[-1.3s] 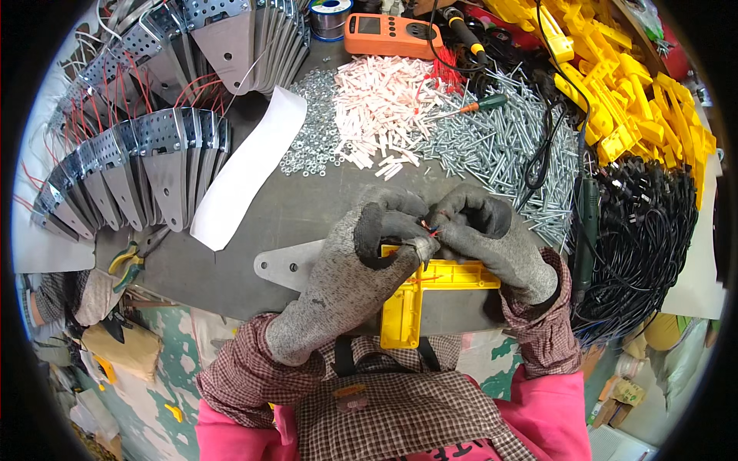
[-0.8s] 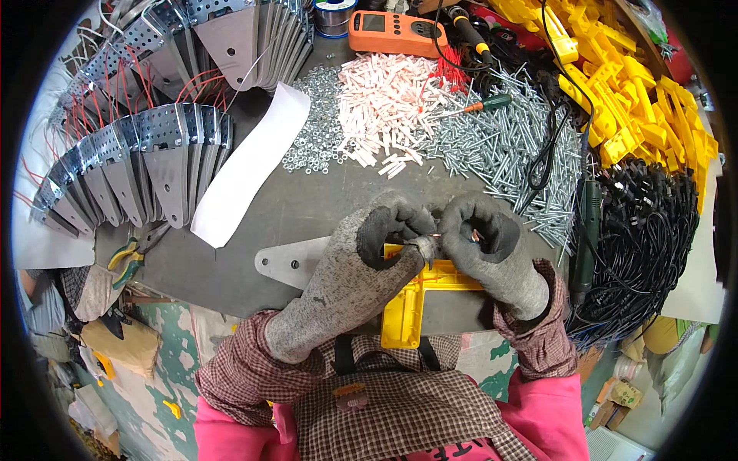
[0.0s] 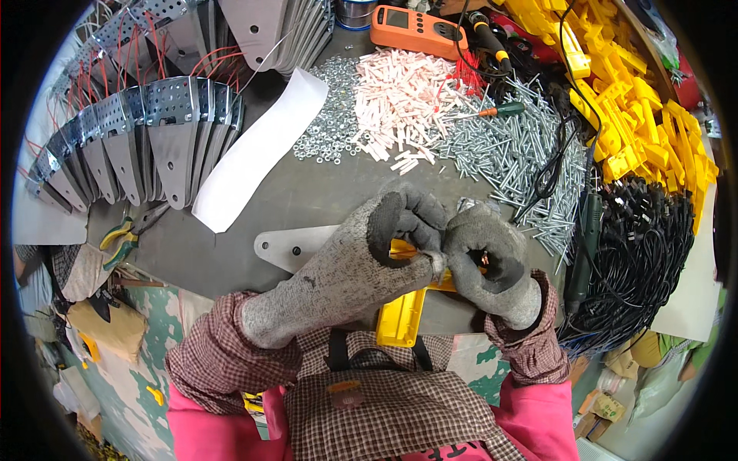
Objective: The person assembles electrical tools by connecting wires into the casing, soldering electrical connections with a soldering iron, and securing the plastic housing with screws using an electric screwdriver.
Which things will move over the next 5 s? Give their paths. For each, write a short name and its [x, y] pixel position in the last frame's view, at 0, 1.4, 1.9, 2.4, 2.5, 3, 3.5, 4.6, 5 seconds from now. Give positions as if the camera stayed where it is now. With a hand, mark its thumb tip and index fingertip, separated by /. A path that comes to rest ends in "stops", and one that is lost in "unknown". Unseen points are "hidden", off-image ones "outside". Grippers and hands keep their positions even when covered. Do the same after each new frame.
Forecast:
yellow tool casing with metal blade and red wires: [406, 296] [417, 289] [419, 287] [404, 270] [407, 271] [426, 274] [429, 277] [406, 285] [437, 283]
left hand: [432, 268]/[434, 224] [425, 246]/[446, 208] [428, 243]/[444, 222] [356, 248]/[393, 198] [363, 276]/[406, 244] [384, 309]/[417, 289] [402, 289]/[422, 272] [414, 272]/[417, 247] [409, 278]/[433, 258]
right hand: [449, 252]/[452, 250] [464, 259]/[457, 245] [456, 263]/[455, 247] [444, 228]/[446, 231] [447, 229]/[446, 234] [443, 237]/[437, 244] [484, 308]/[474, 274] [446, 281]/[442, 259] [450, 273]/[441, 251]

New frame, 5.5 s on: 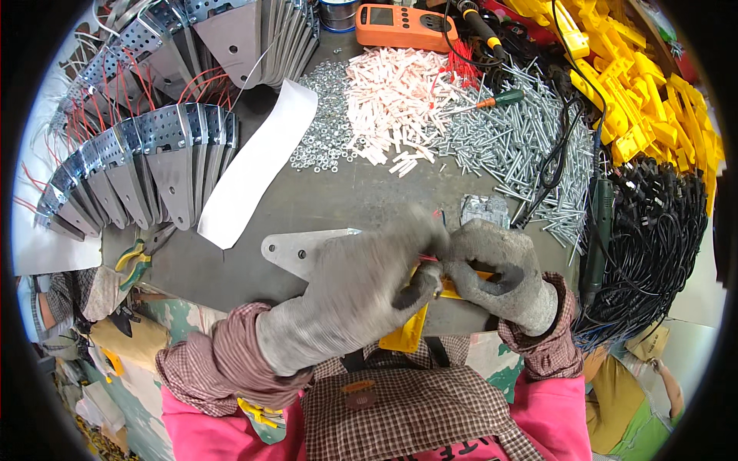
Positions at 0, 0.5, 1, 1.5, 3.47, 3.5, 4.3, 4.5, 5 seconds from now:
yellow tool casing with metal blade and red wires: [417, 302] [400, 248] [404, 252] [417, 289] stops
left hand: [440, 277]/[425, 250] [424, 281]/[439, 263] [411, 298]/[435, 261] [405, 279]/[407, 247] [424, 265]/[443, 198] [427, 267]/[445, 198] [435, 262]/[437, 191] [430, 262]/[433, 194] [421, 270]/[426, 241]
right hand: [454, 275]/[442, 255] [448, 276]/[438, 252] [442, 296]/[438, 262] [440, 298]/[437, 274] [457, 250]/[459, 228] [458, 249]/[460, 228] [492, 219]/[493, 193] [449, 260]/[444, 235] [449, 264]/[450, 255]

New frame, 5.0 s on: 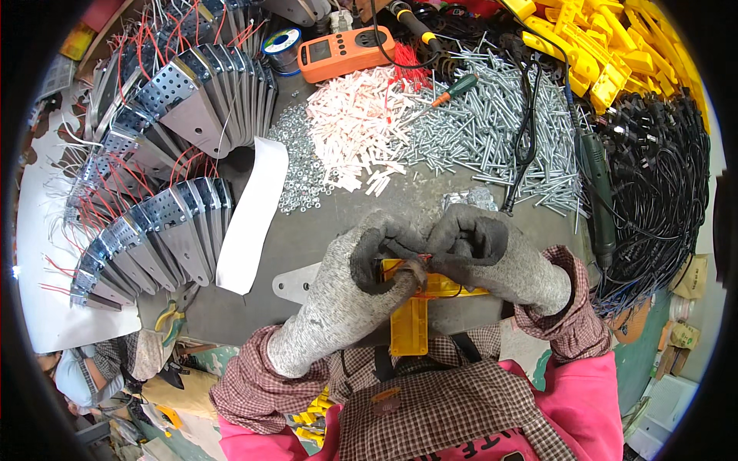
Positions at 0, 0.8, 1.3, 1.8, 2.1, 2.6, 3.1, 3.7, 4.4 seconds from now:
yellow tool casing with metal blade and red wires: [412, 295] [410, 300] [416, 295] [418, 297] [413, 295] [435, 289] [409, 280] [411, 288] [415, 289]
black power cord: [526, 141] [526, 144] [525, 142] [526, 142] [525, 142] [525, 144] [524, 127] [502, 227] [502, 227]
black and yellow soldering iron: [416, 27] [416, 27] [416, 27] [416, 27] [416, 27] [416, 27] [416, 27] [426, 35] [504, 132]
white paper strip: [254, 216] [254, 216] [254, 216] [254, 216] [254, 216] [254, 216] [254, 216] [287, 232] [261, 260]
thin silver solder wire: [224, 131] [224, 131] [224, 131] [224, 131] [224, 131] [224, 131] [239, 140] [214, 148] [324, 187]
left hand: [413, 278]/[412, 249] [415, 281]/[418, 244] [422, 275]/[435, 250] [419, 272]/[434, 239] [412, 270]/[414, 239] [419, 283]/[438, 249] [240, 312]/[247, 288] [252, 282]/[268, 245] [394, 241]/[417, 209]
right hand: [437, 267]/[436, 258] [448, 281]/[430, 262] [435, 255]/[431, 250] [445, 274]/[436, 248] [439, 276]/[435, 254] [443, 267]/[448, 260] [437, 245]/[440, 238] [425, 58]/[409, 31] [519, 73]/[500, 88]

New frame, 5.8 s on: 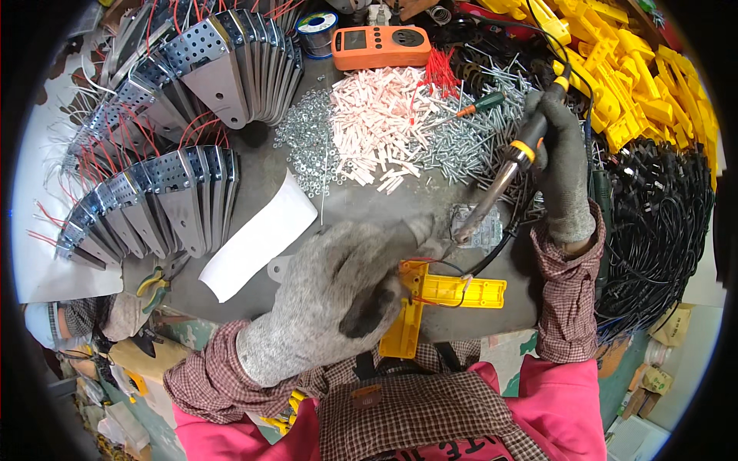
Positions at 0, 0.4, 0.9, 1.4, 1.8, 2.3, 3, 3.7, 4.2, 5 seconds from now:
yellow tool casing with metal blade and red wires: [413, 288] [433, 292] [439, 292] [403, 284] [424, 294] [425, 281] [427, 292] [421, 292] [423, 293] [428, 292]
black power cord: [503, 242] [503, 242] [503, 242] [503, 242] [503, 242] [503, 242] [539, 169] [535, 167] stops
black and yellow soldering iron: [522, 151] [519, 176] [509, 183] [506, 186] [572, 115] [452, 38] stops
thin silver solder wire: [324, 190] [358, 201] [362, 204] [239, 152] [252, 196] stops
left hand: [385, 293]/[409, 232] [404, 311]/[437, 258] [413, 318]/[443, 269] [266, 275]/[279, 244] [416, 288]/[437, 251] [441, 300]/[444, 250] [415, 288]/[418, 269] [415, 293]/[411, 274] [422, 290]/[429, 258] [422, 293]/[427, 279]
right hand: [551, 100]/[527, 107] [539, 108]/[514, 121] [530, 116]/[506, 125] [526, 115]/[502, 126] [617, 108]/[592, 97] [458, 52]/[445, 18] [477, 271]/[464, 255] [459, 277]/[444, 252] [463, 285]/[446, 253] [456, 283]/[448, 266]

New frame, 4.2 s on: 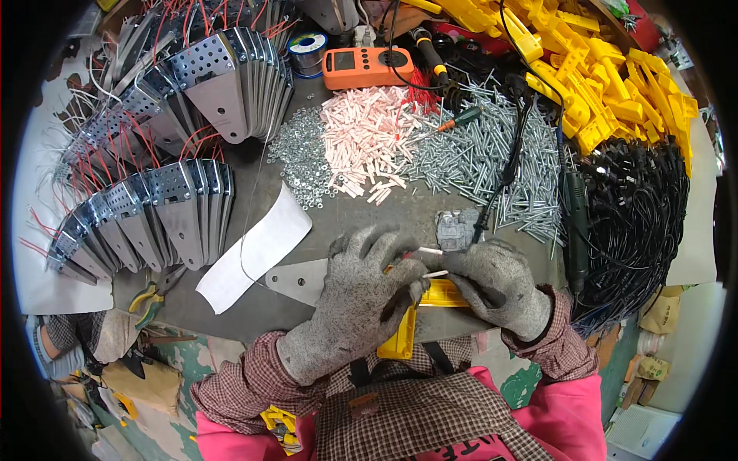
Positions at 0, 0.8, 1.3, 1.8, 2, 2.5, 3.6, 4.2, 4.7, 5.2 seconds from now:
yellow tool casing with metal blade and red wires: [417, 293] [421, 291] [417, 289] [416, 287] [414, 289] [413, 288] [400, 289] [403, 292] [399, 293] [366, 249]
green and orange screwdriver: [454, 122] [454, 122] [454, 122] [454, 122] [454, 122] [454, 122] [454, 122] [454, 122] [454, 122] [527, 170]
left hand: [414, 292]/[419, 261] [415, 295]/[419, 281] [410, 294]/[418, 268] [398, 304]/[408, 283] [397, 305]/[411, 285] [393, 316]/[408, 291] [385, 320]/[402, 308] [379, 313]/[396, 301] [377, 322]/[390, 301] [375, 309]/[373, 269]
right hand: [452, 285]/[435, 255] [446, 283]/[437, 267] [448, 277]/[436, 263] [450, 265]/[445, 244] [444, 272]/[436, 247] [419, 240]/[424, 238] [414, 275]/[415, 254] [418, 259]/[425, 246] [449, 268]/[440, 245] [511, 174]/[487, 150]

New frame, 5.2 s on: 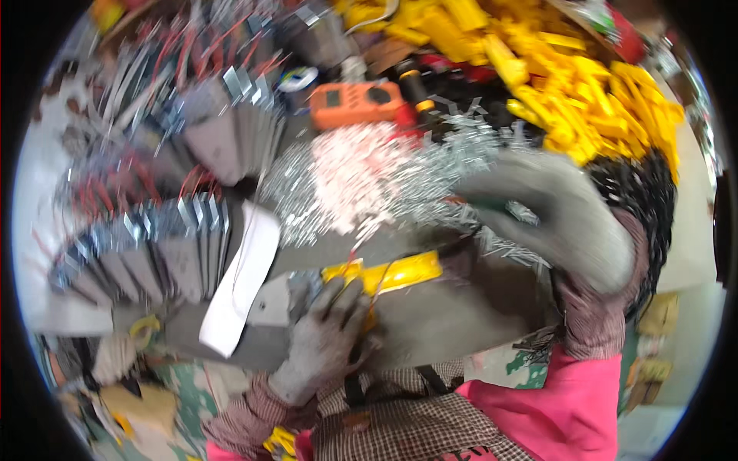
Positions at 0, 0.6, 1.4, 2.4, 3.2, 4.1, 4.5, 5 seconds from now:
yellow tool casing with metal blade and red wires: [357, 281] [362, 279] [359, 325] [359, 285] [362, 285] [338, 289] [359, 287] [359, 289]
black power cord: [470, 237] [470, 237] [470, 237] [491, 201] [491, 192] [528, 176] stops
green and orange screwdriver: [507, 207] [400, 285] hidden [432, 162] stops
yellow plastic casing half: hidden hidden hidden hidden hidden hidden [584, 68] [601, 126]
left hand: [368, 338]/[364, 301] [383, 339]/[373, 305] [427, 230]/[412, 143] [356, 323]/[359, 299] [370, 321]/[376, 290] [368, 353]/[355, 319] [389, 344]/[377, 318] [394, 351]/[380, 319]
right hand: [491, 213]/[468, 192] [378, 295]/[389, 275] [378, 236]/[369, 207] [453, 279]/[438, 261] [407, 291]/[386, 271] [413, 239]/[386, 227] [565, 84]/[567, 74] [607, 138]/[605, 133]

